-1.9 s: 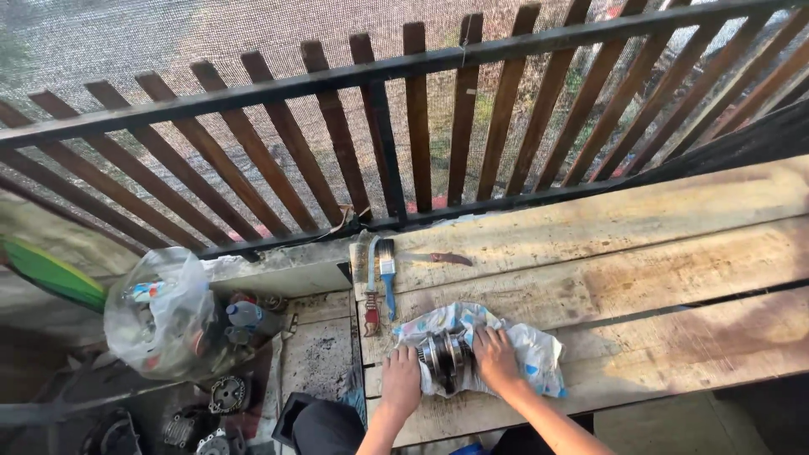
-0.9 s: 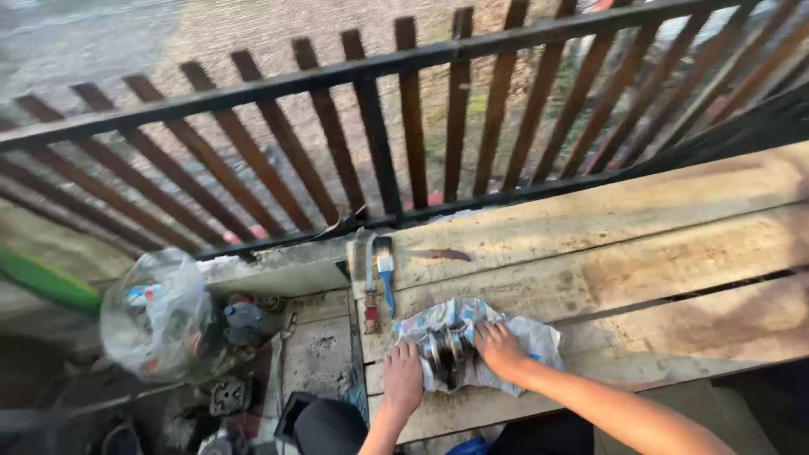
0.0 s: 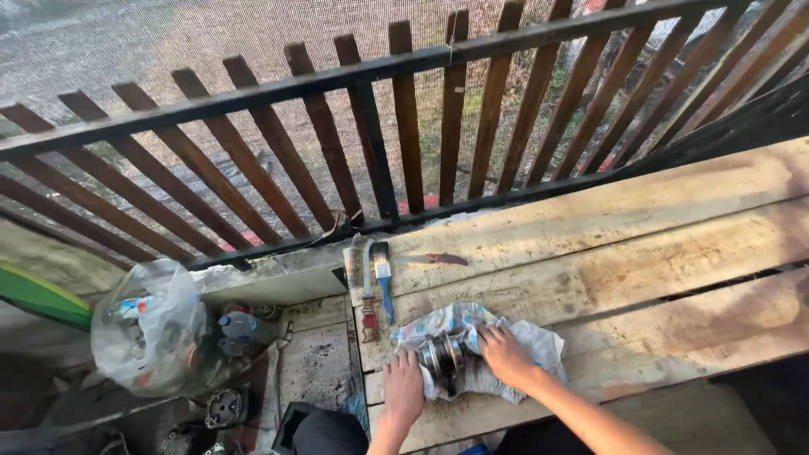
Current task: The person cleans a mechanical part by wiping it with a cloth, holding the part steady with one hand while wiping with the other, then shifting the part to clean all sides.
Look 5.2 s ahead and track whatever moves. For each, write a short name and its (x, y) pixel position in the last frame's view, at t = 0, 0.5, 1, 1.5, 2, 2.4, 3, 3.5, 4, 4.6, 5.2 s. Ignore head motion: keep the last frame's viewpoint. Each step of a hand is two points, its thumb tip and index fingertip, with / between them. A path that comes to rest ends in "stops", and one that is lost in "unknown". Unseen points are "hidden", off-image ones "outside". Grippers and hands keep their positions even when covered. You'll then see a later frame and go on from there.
white cloth with colored dots: (499, 355) (497, 362) (495, 360) (498, 351) (492, 347) (491, 362) (488, 358) (487, 360) (488, 364) (489, 363) (482, 362)
left hand: (411, 385)/(410, 359) (410, 385)/(409, 359) (412, 382)/(407, 352) (411, 380)/(408, 354) (399, 375)/(401, 356) (399, 374)/(401, 358) (400, 373)/(402, 350) (390, 374)/(395, 358) (397, 370)/(401, 353) (405, 373)/(405, 355) (401, 384)/(405, 355)

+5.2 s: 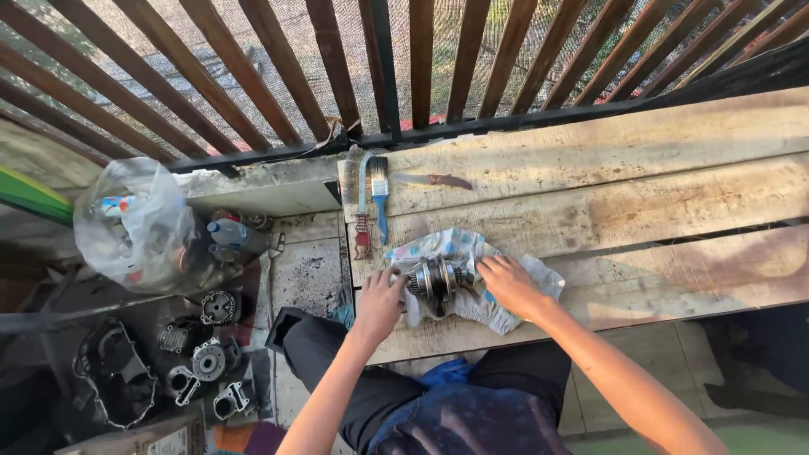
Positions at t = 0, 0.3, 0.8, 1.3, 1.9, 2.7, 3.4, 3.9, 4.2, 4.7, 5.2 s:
left hand: (398, 304)/(404, 276) (402, 298)/(397, 277) (396, 301)/(395, 278) (403, 291)/(401, 276) (395, 285)/(396, 274) (394, 288)/(395, 271) stops
right hand: (491, 283)/(479, 266) (487, 277)/(475, 262) (484, 279)/(473, 260) (487, 278)/(472, 274) (478, 279)/(473, 263) (469, 261)/(471, 265) (474, 263)/(471, 253) (476, 272)/(467, 259) (475, 268)/(469, 255) (465, 267)/(470, 261) (460, 245)/(470, 253)

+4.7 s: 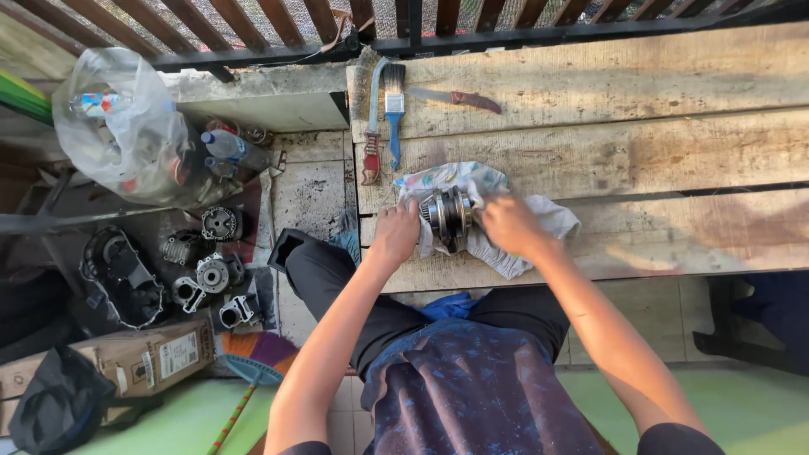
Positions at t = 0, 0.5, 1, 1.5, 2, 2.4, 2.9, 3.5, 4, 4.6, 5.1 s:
metal crankshaft: (447, 214) (448, 215) (441, 233) (450, 214) (444, 214) (442, 223) (447, 216) (442, 211) (443, 198) (448, 209) (448, 209)
white cloth with colored dots: (490, 227) (493, 228) (493, 210) (484, 206) (485, 206) (488, 207) (489, 207) (486, 231) (486, 208) (488, 208) (498, 221)
left hand: (406, 229)/(409, 210) (402, 231)/(408, 208) (407, 224)/(411, 210) (406, 225)/(413, 205) (407, 221)/(414, 205) (408, 223)/(413, 208) (400, 245)/(411, 209) (401, 219)/(408, 196) (399, 217)/(408, 185) (375, 262)/(379, 234) (432, 258)/(428, 238)
right hand: (483, 210)/(489, 205) (480, 187)/(490, 196) (445, 230)/(439, 207) (491, 162)/(491, 168) (468, 228)/(471, 213) (429, 188)/(441, 196) (489, 218)/(492, 208) (471, 193)/(487, 206) (469, 205)/(474, 187) (510, 174)/(507, 173) (584, 208)/(609, 212)

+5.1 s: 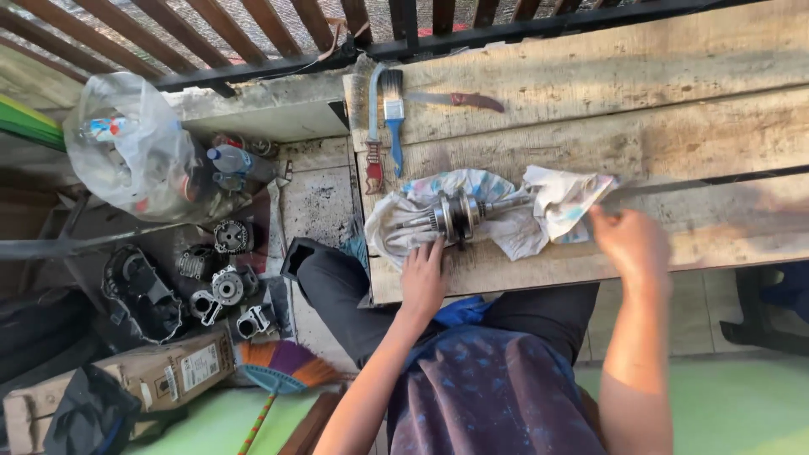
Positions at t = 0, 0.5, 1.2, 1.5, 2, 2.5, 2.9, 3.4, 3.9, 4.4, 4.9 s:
metal crankshaft: (456, 216) (455, 213) (449, 187) (452, 205) (451, 223) (454, 214) (438, 219) (451, 211) (453, 207) (453, 218) (430, 211)
white cloth with colored dots: (512, 219) (508, 218) (476, 229) (479, 233) (489, 234) (501, 226) (468, 203) (482, 236) (489, 231) (505, 232) (458, 214)
left hand: (445, 258)/(440, 238) (441, 271)/(441, 260) (452, 286)/(452, 279) (452, 286)/(451, 279) (458, 261)/(434, 227) (459, 242)/(427, 199) (444, 245)/(428, 217) (447, 242)/(422, 196) (432, 231)/(425, 193) (436, 236)/(431, 212) (434, 240)/(424, 200)
right hand: (602, 201)/(628, 204) (433, 235)/(468, 184) (442, 209)/(462, 168) (443, 217)/(470, 191) (433, 210)/(468, 197) (572, 211)/(585, 209) (429, 231)/(425, 206) (514, 236)/(514, 233) (508, 219)/(509, 183) (536, 216)/(571, 174) (446, 260)/(440, 226)

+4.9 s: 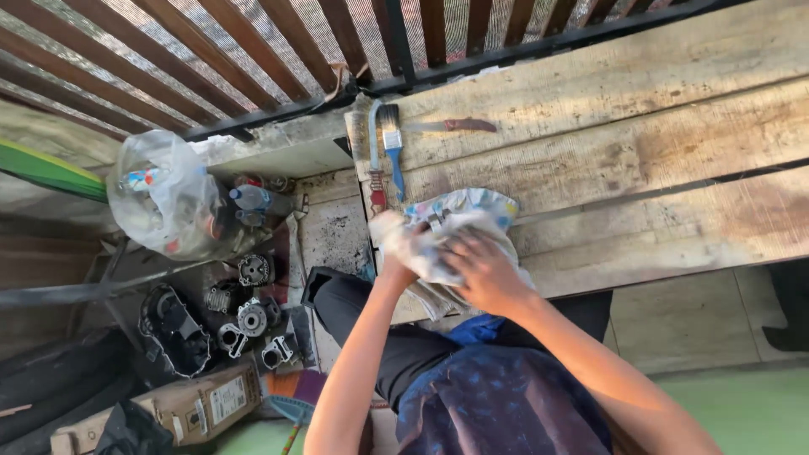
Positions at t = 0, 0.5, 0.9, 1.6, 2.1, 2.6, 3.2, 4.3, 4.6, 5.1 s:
metal crankshaft: (436, 236) (435, 243) (448, 235) (457, 242) (448, 246) stops
white cloth with colored dots: (458, 240) (451, 247) (498, 245) (520, 254) (469, 248) (463, 257) (467, 258) (460, 265) (471, 260) (463, 254)
left hand: (442, 264)/(430, 226) (436, 251)/(423, 228) (436, 259)/(425, 215) (444, 267)/(438, 243) (448, 263)/(431, 242) (450, 265)/(432, 244) (449, 263)/(434, 236) (447, 262)/(440, 230) (444, 263)/(439, 230) (447, 253)/(433, 226)
right hand: (453, 284)/(444, 252) (434, 211)/(446, 216) (565, 243)/(559, 258) (593, 227)/(588, 223) (445, 253)/(456, 240) (448, 226)/(447, 212) (448, 217)/(456, 217) (454, 249)/(455, 225) (509, 243)/(499, 244) (455, 246)/(452, 229)

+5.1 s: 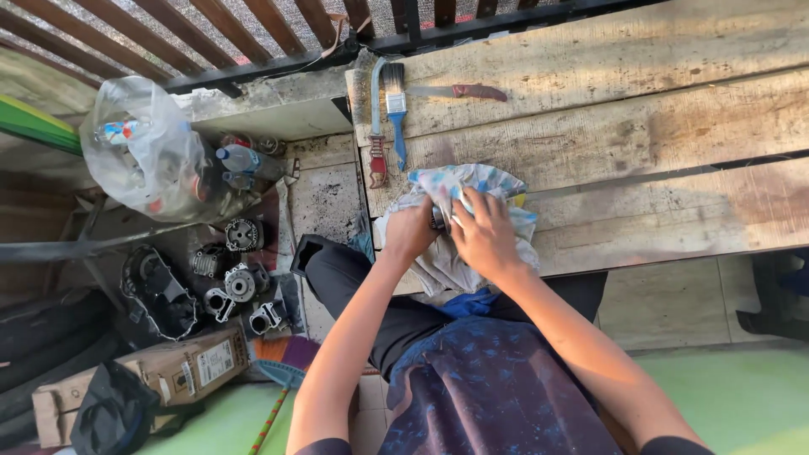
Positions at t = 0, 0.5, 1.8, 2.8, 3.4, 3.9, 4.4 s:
metal crankshaft: (445, 219) (449, 194) (445, 201) (451, 200) (439, 201) (441, 197) (455, 195)
white cloth with colored dots: (465, 225) (464, 241) (461, 239) (487, 234) (464, 224) (460, 232) (459, 235)
left hand: (444, 227)/(431, 199) (438, 221)/(428, 193) (436, 225)/(433, 188) (436, 226)/(429, 194) (437, 225)/(427, 187) (427, 216)/(424, 177) (430, 201)/(434, 187)
right hand: (455, 218)/(453, 201) (480, 242)/(474, 224) (462, 205)/(463, 180) (534, 166)/(542, 178) (437, 179)/(450, 184) (435, 181)/(442, 176) (460, 161)/(461, 164)

